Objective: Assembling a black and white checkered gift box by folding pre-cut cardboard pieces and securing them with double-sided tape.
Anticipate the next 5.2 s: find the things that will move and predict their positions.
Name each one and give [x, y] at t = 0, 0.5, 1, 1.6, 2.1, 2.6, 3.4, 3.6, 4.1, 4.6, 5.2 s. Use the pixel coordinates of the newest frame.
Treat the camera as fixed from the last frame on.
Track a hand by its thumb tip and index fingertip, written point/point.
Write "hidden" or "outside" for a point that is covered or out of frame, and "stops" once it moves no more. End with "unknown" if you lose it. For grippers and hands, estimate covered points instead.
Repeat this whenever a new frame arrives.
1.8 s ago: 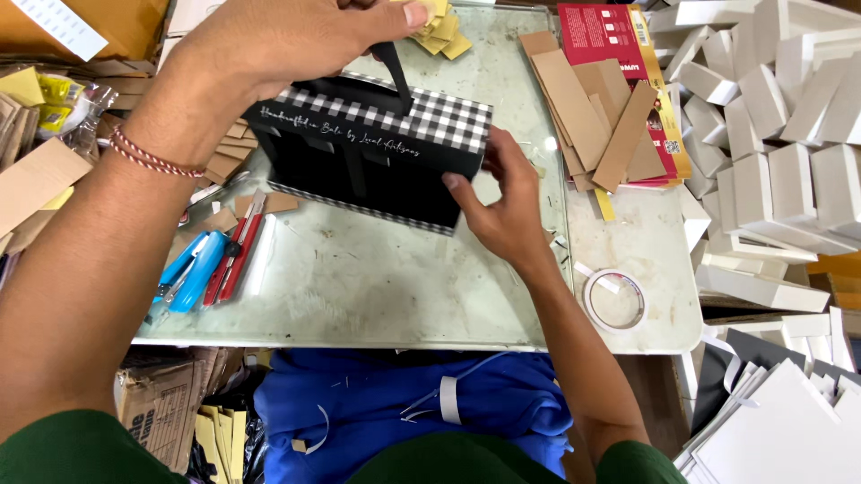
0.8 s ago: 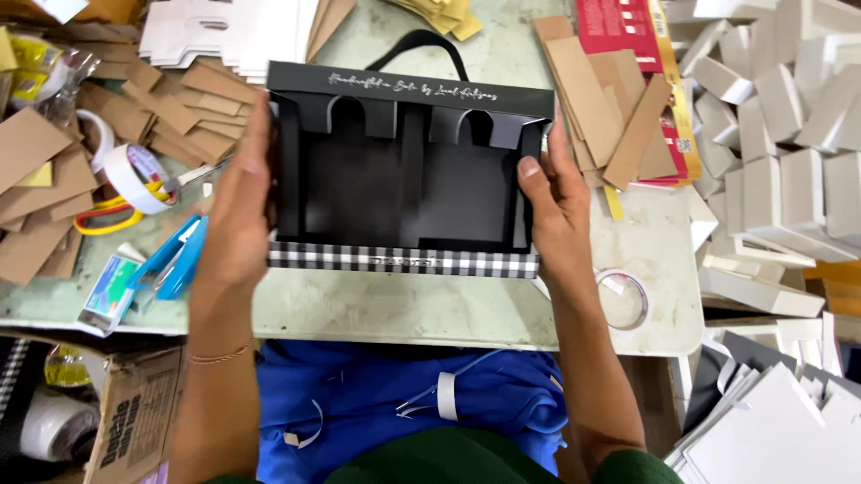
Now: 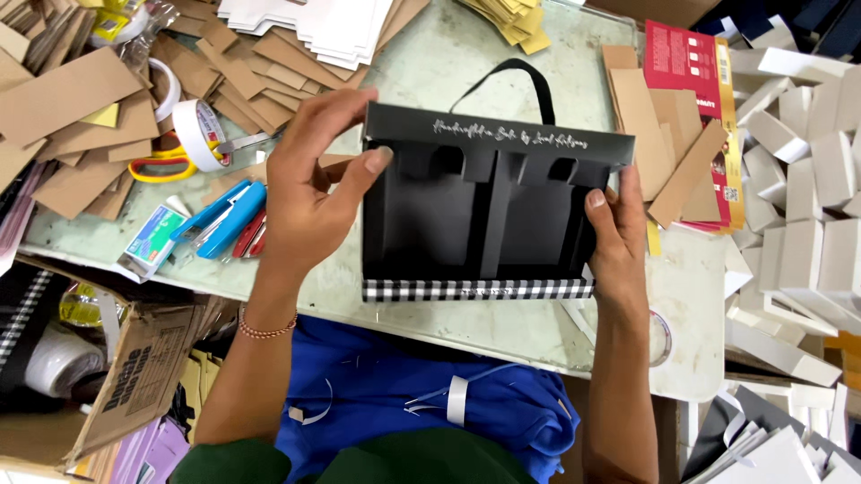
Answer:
black and white checkered gift box: [491, 204] [504, 225] [513, 227] [533, 220] [489, 171] [499, 167] [490, 165] [489, 162] [487, 168] [487, 174] [493, 167]
left hand: [382, 148]/[374, 94] [412, 196]/[396, 148] [468, 266]/[399, 128] [462, 250]/[427, 151] [406, 198]/[374, 135] [445, 193]/[428, 114] [479, 198]/[471, 149] [466, 196]/[457, 141] [413, 182]/[414, 111] [409, 180]/[404, 116] [391, 138]/[378, 94]
right hand: [594, 190]/[615, 139] [611, 202]/[653, 149] [605, 196]/[646, 157] [618, 196]/[630, 166] [593, 206]/[638, 169] [532, 219]/[585, 157] [490, 205]/[516, 157] [498, 208]/[528, 158] [563, 215]/[593, 166] [565, 218]/[595, 167] [614, 160]/[621, 127]

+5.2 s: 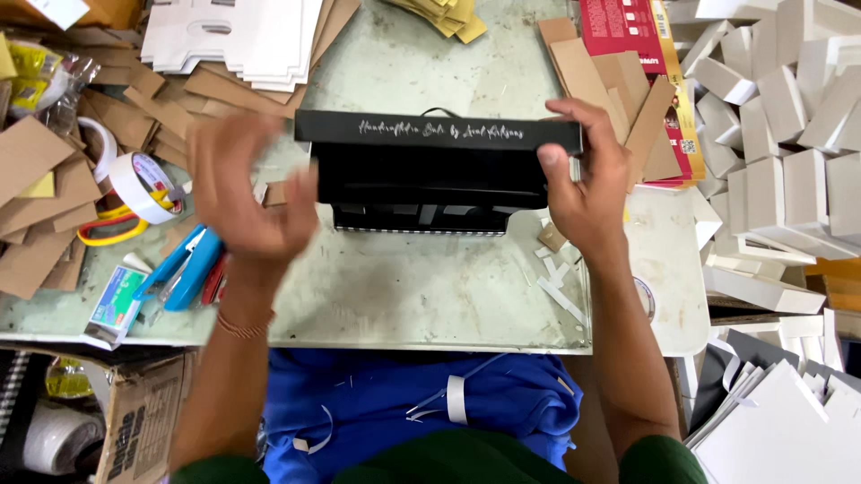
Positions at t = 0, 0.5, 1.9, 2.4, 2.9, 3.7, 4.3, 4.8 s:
black and white checkered gift box: [433, 172] [434, 172] [429, 184] [443, 181] [440, 179] [432, 178] [411, 166] [410, 162]
left hand: [318, 166]/[294, 124] [427, 190]/[410, 163] [460, 181]/[420, 100] [467, 217]/[420, 154] [419, 211]/[420, 170] [402, 211]/[411, 183] [407, 204]/[393, 161] [407, 205]/[386, 163]
right hand: [548, 145]/[551, 109] [542, 182]/[555, 180] [439, 217]/[452, 175] [489, 236]/[500, 211] [483, 199]/[471, 173] [476, 223]/[471, 197] [420, 214]/[415, 159] [457, 212]/[465, 163]

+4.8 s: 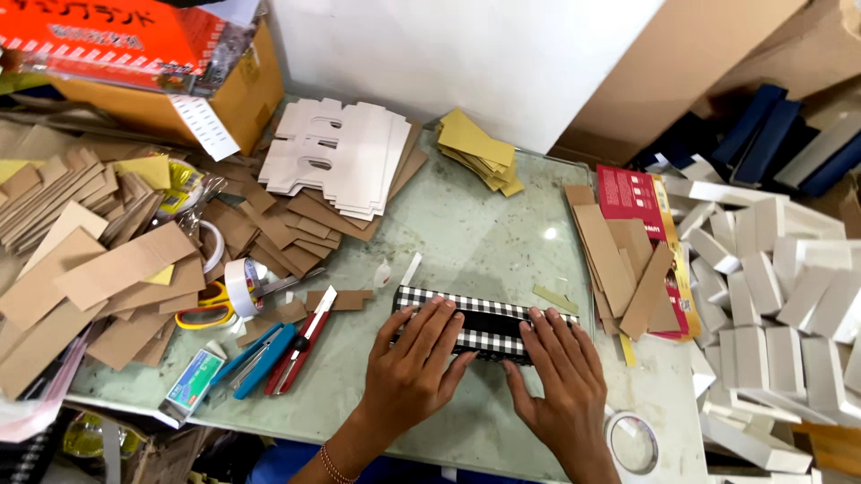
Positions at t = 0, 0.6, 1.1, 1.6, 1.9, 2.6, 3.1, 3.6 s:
black and white checkered gift box: [486, 325] [501, 326] [476, 315] [562, 224] [655, 194] [668, 210] stops
left hand: [472, 350]/[462, 316] [473, 344]/[466, 319] [424, 351]/[394, 302] [412, 361]/[396, 323] [413, 358]/[402, 323] [416, 358]/[411, 332] [420, 361]/[416, 342] [424, 362]/[419, 346]
right hand: [507, 358]/[520, 324] [529, 365]/[572, 332] [539, 342]/[551, 309] [612, 266]/[614, 267] [668, 221]/[668, 235] [680, 240]/[672, 253] [620, 272]/[638, 272] [582, 291]/[627, 270]

